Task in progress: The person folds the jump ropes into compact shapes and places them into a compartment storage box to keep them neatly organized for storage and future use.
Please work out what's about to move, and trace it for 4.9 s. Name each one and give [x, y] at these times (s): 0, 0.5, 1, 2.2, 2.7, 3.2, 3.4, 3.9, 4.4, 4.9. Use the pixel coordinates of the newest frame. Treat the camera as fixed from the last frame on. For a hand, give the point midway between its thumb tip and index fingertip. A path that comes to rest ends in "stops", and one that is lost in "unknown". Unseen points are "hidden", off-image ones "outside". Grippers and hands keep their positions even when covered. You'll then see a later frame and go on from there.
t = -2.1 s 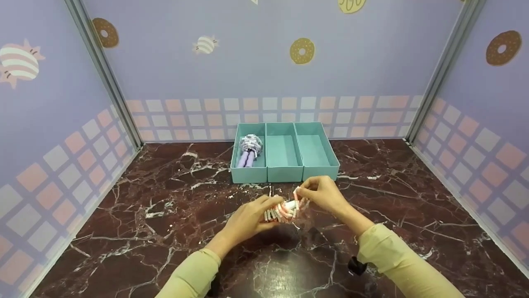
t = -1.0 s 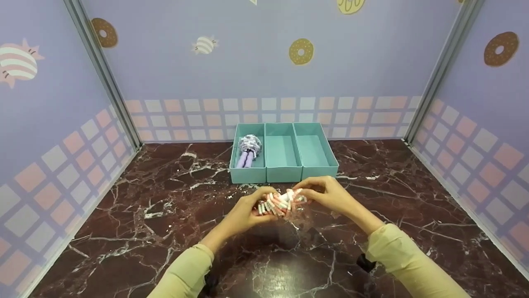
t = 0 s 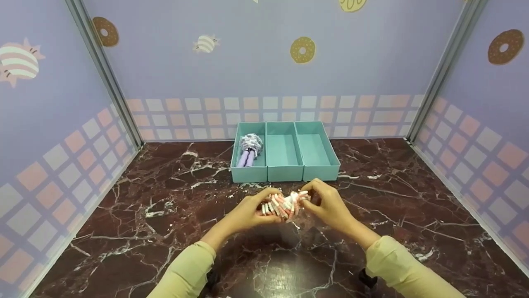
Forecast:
pink and white beaded jump rope: [281, 207] [280, 210] [281, 212] [281, 212] [285, 212] [285, 219] [284, 220] [280, 220] [280, 212] [279, 213]
left hand: [278, 205] [278, 207] [279, 210] [280, 211] [281, 208] [281, 215] [280, 215] stops
right hand: [297, 194] [296, 196] [299, 197] [298, 200] [301, 206] [301, 218] [303, 220] [297, 216] [304, 202] [301, 203]

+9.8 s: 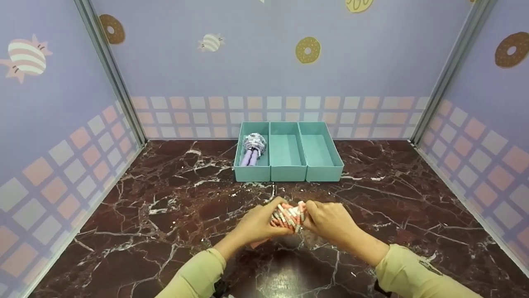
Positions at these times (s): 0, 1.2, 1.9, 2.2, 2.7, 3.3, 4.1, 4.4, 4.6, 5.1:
pink and white beaded jump rope: [286, 217] [284, 203] [284, 202] [284, 199] [284, 194] [286, 189] [289, 170] [292, 165] [291, 160] [287, 149]
left hand: [288, 217] [287, 203] [286, 199] [287, 197] [287, 192] [287, 187] [289, 166] [292, 160] [291, 156] [286, 145]
right hand: [307, 211] [308, 193] [307, 196] [309, 195] [305, 188] [310, 179] [320, 164] [318, 170] stops

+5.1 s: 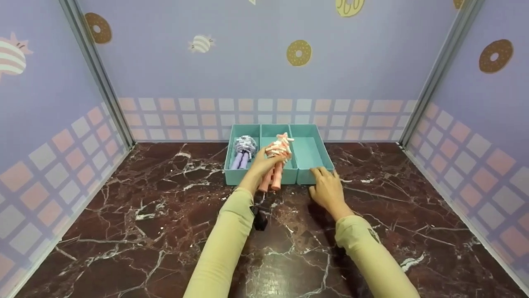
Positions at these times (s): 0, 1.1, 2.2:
left hand: [277, 148] [271, 133] unknown

